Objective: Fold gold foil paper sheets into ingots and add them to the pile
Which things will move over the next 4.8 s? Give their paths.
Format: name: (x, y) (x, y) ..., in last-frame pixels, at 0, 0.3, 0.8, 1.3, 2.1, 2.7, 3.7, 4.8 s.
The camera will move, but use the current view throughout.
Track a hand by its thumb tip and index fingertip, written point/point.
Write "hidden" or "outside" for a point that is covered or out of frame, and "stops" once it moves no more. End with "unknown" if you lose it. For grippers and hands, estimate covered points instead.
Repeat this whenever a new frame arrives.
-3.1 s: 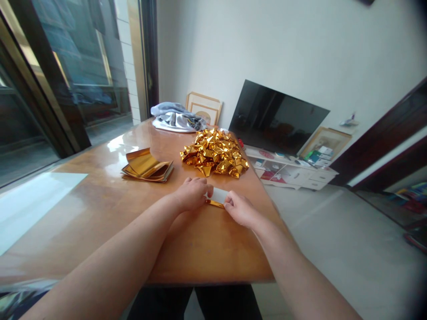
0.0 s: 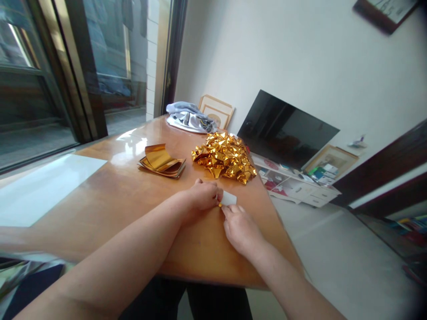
gold foil paper sheet with white backing: (227, 199) (224, 198) (220, 197) (223, 198) (225, 199) (225, 199) (222, 198) (233, 181)
left hand: (218, 202)/(219, 202) (212, 201)/(213, 201) (206, 200)/(208, 200) (213, 201)/(215, 201) (210, 200)/(212, 201) (213, 199)/(212, 200) (211, 195)/(212, 195) (222, 182)/(223, 183)
right hand: (229, 219)/(221, 210) (226, 218)/(220, 208) (223, 215)/(212, 204) (223, 215)/(213, 205) (243, 223)/(233, 213) (237, 197)/(234, 192) (227, 197)/(229, 191) (242, 183)/(240, 180)

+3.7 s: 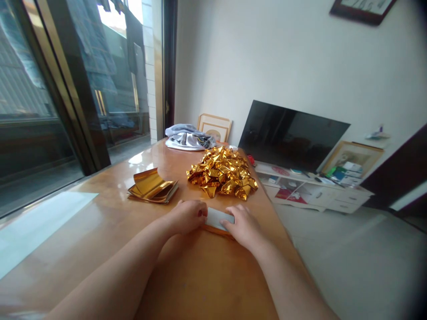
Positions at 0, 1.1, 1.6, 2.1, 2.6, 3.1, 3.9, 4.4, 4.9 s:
gold foil paper sheet with white backing: (218, 220) (226, 201) (223, 205) (223, 220) (227, 218) (221, 234) (222, 237) stops
left hand: (204, 219)/(205, 219) (213, 204)/(215, 205) (216, 202)/(212, 206) (220, 214)/(221, 217) (225, 211)/(223, 217) (211, 219)/(214, 218) (213, 230)/(217, 237) (212, 232)/(214, 236) (215, 252)/(217, 234)
right hand: (224, 220)/(226, 211) (235, 203)/(235, 199) (225, 209)/(225, 207) (231, 209)/(231, 202) (237, 203)/(236, 208) (231, 220)/(233, 222) (231, 224)/(232, 227) (235, 225)/(235, 227) (235, 251)/(235, 241)

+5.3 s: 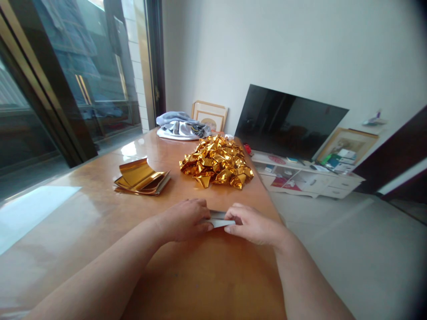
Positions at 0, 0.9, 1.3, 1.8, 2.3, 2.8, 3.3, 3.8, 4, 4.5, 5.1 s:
left hand: (212, 228)/(211, 225) (209, 214)/(212, 209) (207, 215)/(208, 215) (209, 216)/(207, 219) (202, 214)/(204, 214) (198, 215)/(202, 210) (200, 214)/(203, 214) (198, 215)/(201, 212) (198, 215)/(201, 213) (200, 214)/(202, 216) (207, 216)/(209, 220)
right hand: (228, 231)/(227, 227) (219, 232)/(218, 228) (218, 243)/(215, 228) (216, 245)/(214, 222) (214, 245)/(215, 224) (214, 243)/(216, 222) (214, 242)/(216, 220) (214, 242)/(216, 221) (214, 241)/(216, 221) (213, 240)/(216, 220) (211, 244)/(216, 222)

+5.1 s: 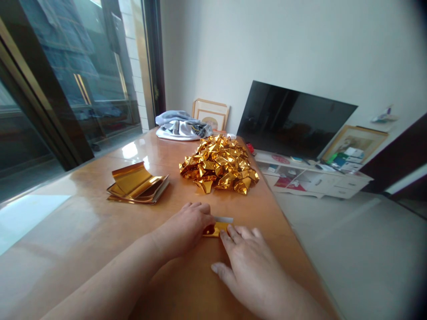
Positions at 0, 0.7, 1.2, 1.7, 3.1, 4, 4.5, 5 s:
gold foil paper sheet with white backing: (218, 227) (215, 228) (214, 228) (217, 229) (216, 228) (211, 233) (216, 228) (217, 229)
right hand: (215, 264)/(220, 235) (211, 281)/(219, 238) (214, 290)/(223, 234) (232, 247)/(229, 224) (222, 254)/(215, 235) (218, 261)/(196, 238) (230, 262)/(221, 235) (239, 240)/(234, 231)

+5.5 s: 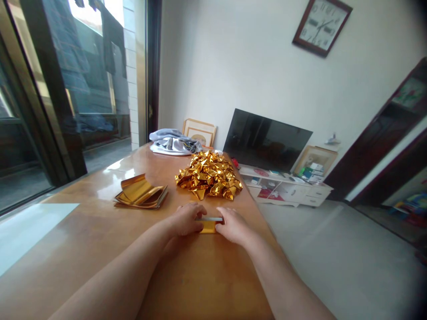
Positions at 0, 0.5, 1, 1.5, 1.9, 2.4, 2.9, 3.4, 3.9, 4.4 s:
left hand: (200, 227)/(205, 217) (200, 227)/(206, 219) (209, 225)/(210, 219) (206, 224)/(210, 220) (205, 221)/(207, 212) (208, 224)/(206, 218) (192, 231)/(198, 235) (194, 233)/(199, 235) (202, 228)/(196, 233) (200, 227)/(195, 233)
right hand: (219, 225)/(216, 210) (220, 226)/(219, 224) (223, 220)/(222, 220) (221, 220)/(218, 207) (217, 228)/(213, 221) (210, 236)/(208, 236) (209, 234)/(206, 236) (208, 229)/(212, 232) (209, 228)/(212, 229) (210, 227)/(214, 231)

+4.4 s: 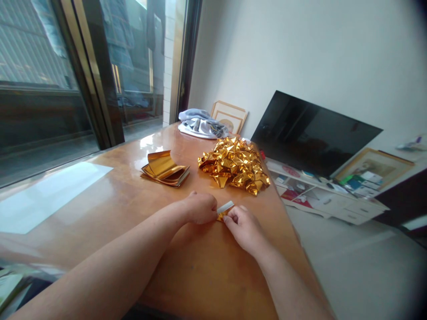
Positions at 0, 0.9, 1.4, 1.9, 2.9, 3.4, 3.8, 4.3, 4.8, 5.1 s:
left hand: (217, 215)/(211, 219) (216, 216)/(221, 219) (216, 216)/(221, 218) (216, 218)/(221, 219) (212, 219)/(221, 219) (210, 220)/(221, 220) (211, 220)/(222, 220) (214, 219)/(222, 220) (218, 217)/(222, 218) (217, 217)/(219, 208)

